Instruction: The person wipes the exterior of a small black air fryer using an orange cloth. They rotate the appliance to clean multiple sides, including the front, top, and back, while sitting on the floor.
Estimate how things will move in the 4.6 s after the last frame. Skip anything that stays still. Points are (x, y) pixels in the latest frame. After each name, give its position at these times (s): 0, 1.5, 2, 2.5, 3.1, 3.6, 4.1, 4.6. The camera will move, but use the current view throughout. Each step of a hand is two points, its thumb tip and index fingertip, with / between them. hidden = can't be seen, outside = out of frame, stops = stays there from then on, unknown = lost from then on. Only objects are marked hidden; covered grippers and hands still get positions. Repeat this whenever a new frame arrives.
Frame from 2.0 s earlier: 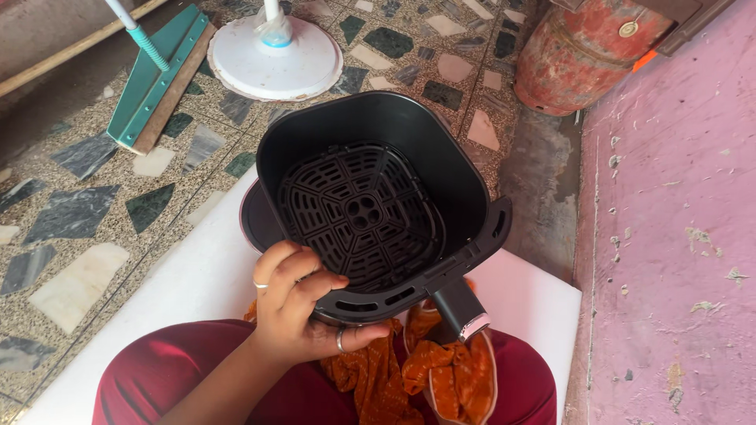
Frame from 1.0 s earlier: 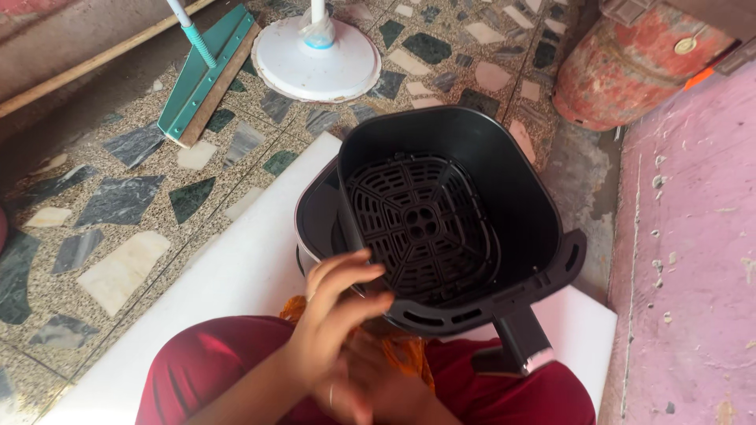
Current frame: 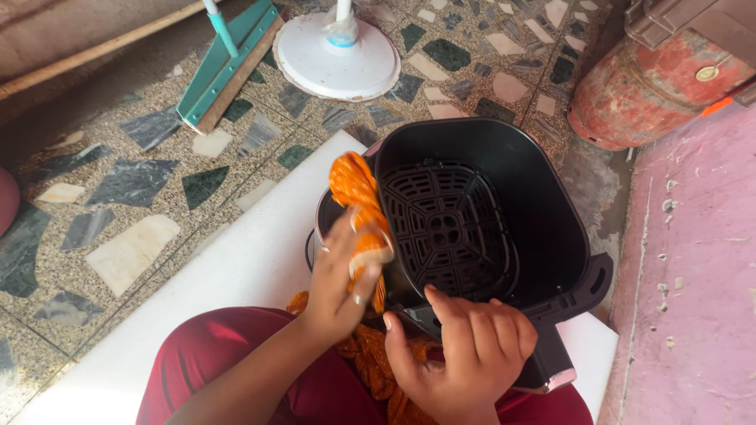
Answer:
black air fryer body: (331, 215) (426, 208) (391, 178) (380, 181) (408, 206) (414, 214) (404, 215) (401, 205)
black air fryer basket with handle: (482, 227) (653, 313) (509, 288) (480, 282) (452, 267) (431, 274) (439, 297) hidden
orange wiping cloth: (360, 213) (430, 195) (364, 80) (348, 100) (405, 155) (393, 204) (386, 243) (385, 248)
left hand: (373, 269)/(384, 252) (425, 219)/(417, 187) (361, 83)/(356, 73) (343, 105)/(340, 90) (396, 163)/(391, 137) (388, 221)/(382, 193) (393, 268)/(380, 246) (391, 279)/(378, 252)
right hand: (394, 314)/(430, 290) outside (607, 337)/(612, 353) (581, 309)/(592, 319) (493, 278)/(505, 289) (447, 267)/(445, 279) (464, 271)/(445, 284) (449, 274)/(431, 279)

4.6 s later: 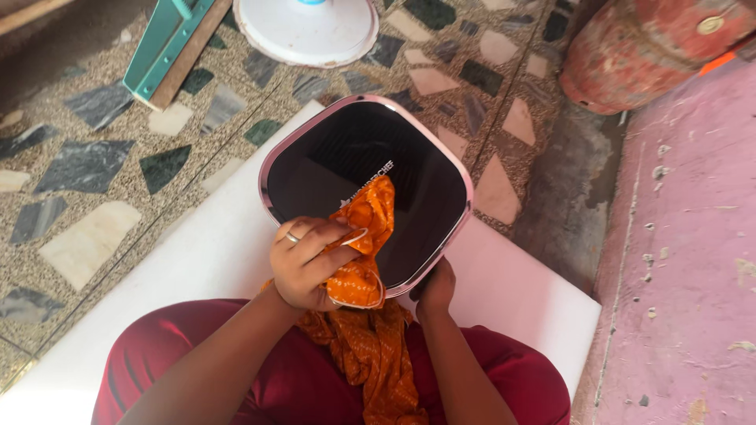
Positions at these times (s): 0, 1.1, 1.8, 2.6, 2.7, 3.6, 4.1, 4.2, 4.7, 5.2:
black air fryer body: (378, 195) (336, 178) (321, 177) (364, 189) (370, 189) (351, 203) (359, 204) (369, 200) (403, 210) (442, 196)
orange wiping cloth: (363, 242) (394, 246) (378, 243) (292, 165) (301, 167) (464, 172) (435, 276) (421, 289) (446, 305) (395, 265)
left hand: (371, 276)/(355, 247) (308, 215)/(305, 207) (299, 261)/(310, 249) (305, 246)/(313, 236) (312, 249)/(320, 239) (326, 244)/(323, 244) (313, 214)/(309, 229) (333, 205)/(320, 222) (548, 215)/(490, 218) (627, 287)/(581, 272)
right hand: (441, 255)/(422, 260) (481, 281)/(502, 272) (332, 243)/(359, 191) (260, 146)/(264, 144) (275, 129)/(282, 132) (465, 147)/(453, 155) (402, 261)/(388, 250) (383, 277)/(373, 261) (354, 298)/(370, 263) (401, 305)/(435, 268)

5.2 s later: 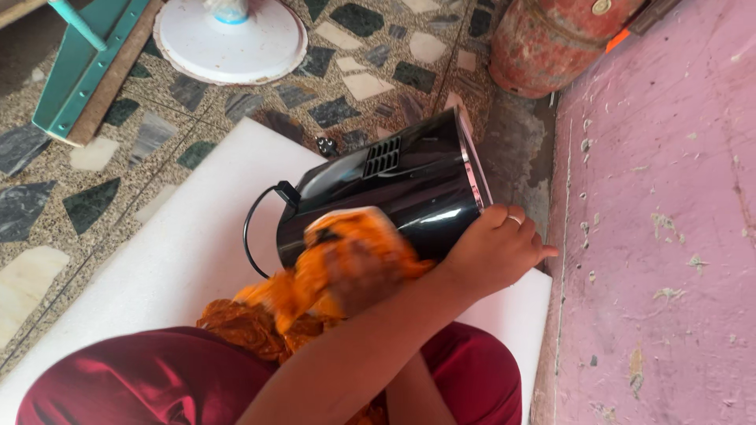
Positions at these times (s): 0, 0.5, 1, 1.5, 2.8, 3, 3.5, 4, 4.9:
black air fryer body: (384, 195) (383, 205) (375, 214) (380, 227) (355, 237) (364, 229) (338, 238) (341, 219) (365, 236)
black air fryer basket with handle: hidden hidden hidden hidden hidden hidden (298, 333) (290, 319) (243, 340)
orange wiping cloth: (343, 262) (422, 250) (400, 247) (370, 276) (470, 236) (497, 260) (450, 259) (437, 261) (278, 286)
left hand: (549, 253)/(511, 246) (354, 185)/(327, 149) (345, 267)/(338, 228) (325, 259)/(320, 233) (252, 259)/(280, 275) (261, 234)/(281, 249) (289, 234)/(231, 199) (252, 226)/(252, 208) (201, 232)/(239, 230)
right hand: (352, 299)/(380, 260) (414, 259)/(466, 233) (393, 256)/(440, 232) (342, 301)/(345, 275) (431, 257)/(470, 219) (467, 255)/(494, 233) (425, 253)/(442, 243) (424, 245)/(434, 236) (212, 331)/(212, 286)

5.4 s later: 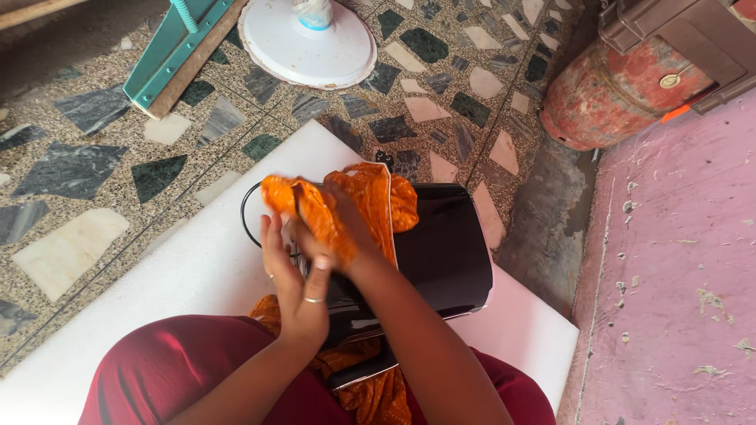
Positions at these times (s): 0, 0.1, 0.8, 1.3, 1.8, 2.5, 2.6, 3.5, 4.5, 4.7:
black air fryer body: (413, 254) (413, 252) (377, 255) (396, 265) (422, 267) (410, 260) (421, 265) (395, 250) (388, 269) (386, 276)
orange wiping cloth: (348, 210) (348, 197) (438, 216) (408, 219) (393, 250) (356, 204) (355, 209) (442, 194) (475, 263) (476, 272)
left hand: (312, 255)/(277, 222) (337, 264)/(292, 222) (369, 269)/(343, 237) (376, 279)/(353, 242) (375, 287)/(342, 247) (381, 288)/(343, 237) (385, 292)/(349, 242) (395, 287)/(375, 253) (366, 270)/(349, 257) (356, 262)/(348, 255)
right hand: (289, 221)/(285, 195) (305, 196)/(299, 172) (423, 194)/(438, 186) (415, 220)/(427, 199) (337, 289)/(351, 246) (316, 191)/(319, 191) (327, 190)/(333, 192) (448, 180)/(446, 181) (463, 292)/(484, 266) (452, 300)/(476, 273)

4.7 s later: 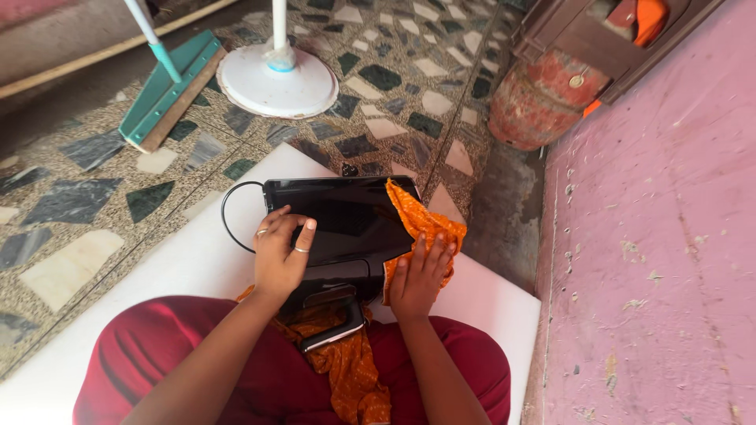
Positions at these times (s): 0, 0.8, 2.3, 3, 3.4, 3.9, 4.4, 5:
black air fryer body: (343, 236) (354, 208) (363, 216) (357, 224) (359, 223) (368, 216) (355, 225) (353, 224)
orange wiping cloth: (423, 234) (363, 253) (364, 203) (417, 227) (409, 274) (332, 262) (407, 278) (397, 203)
left hand: (315, 223)/(311, 224) (340, 262)/(334, 250) (364, 270)/(349, 233) (354, 268)/(339, 226) (351, 257)/(334, 222) (311, 235)/(311, 210) (329, 240)/(319, 226) (341, 249)/(326, 232)
right hand: (405, 259)/(424, 235) (344, 291)/(364, 262) (351, 191)/(362, 198) (422, 211)/(431, 192) (409, 270)/(437, 257) (309, 281)/(314, 250) (414, 298)/(393, 291) (394, 182)/(399, 178)

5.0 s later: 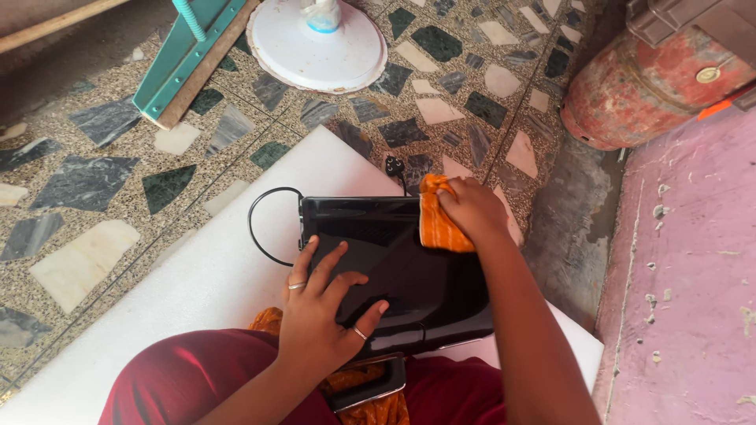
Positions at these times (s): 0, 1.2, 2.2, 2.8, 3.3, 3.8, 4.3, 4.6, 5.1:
black air fryer body: (396, 272) (403, 280) (395, 268) (410, 248) (380, 282) (379, 282) (386, 281) stops
orange wiping cloth: (443, 218) (398, 213) (470, 288) (340, 259) (444, 326) (453, 264) (430, 218) (355, 217) (354, 213)
left hand: (379, 307)/(361, 282) (382, 316)/(369, 281) (344, 241)/(349, 231) (299, 166)/(298, 154) (342, 220)/(324, 208) (347, 225)/(324, 207) (320, 204)/(322, 203) (286, 188)/(301, 194) (329, 213)/(318, 195)
right hand: (443, 194)/(448, 186) (391, 192)/(392, 185) (460, 284)/(485, 259) (298, 325)/(314, 252) (405, 368)/(438, 306) (436, 246)/(460, 219) (412, 194)/(422, 195) (335, 189)/(336, 194) (343, 186)/(346, 191)

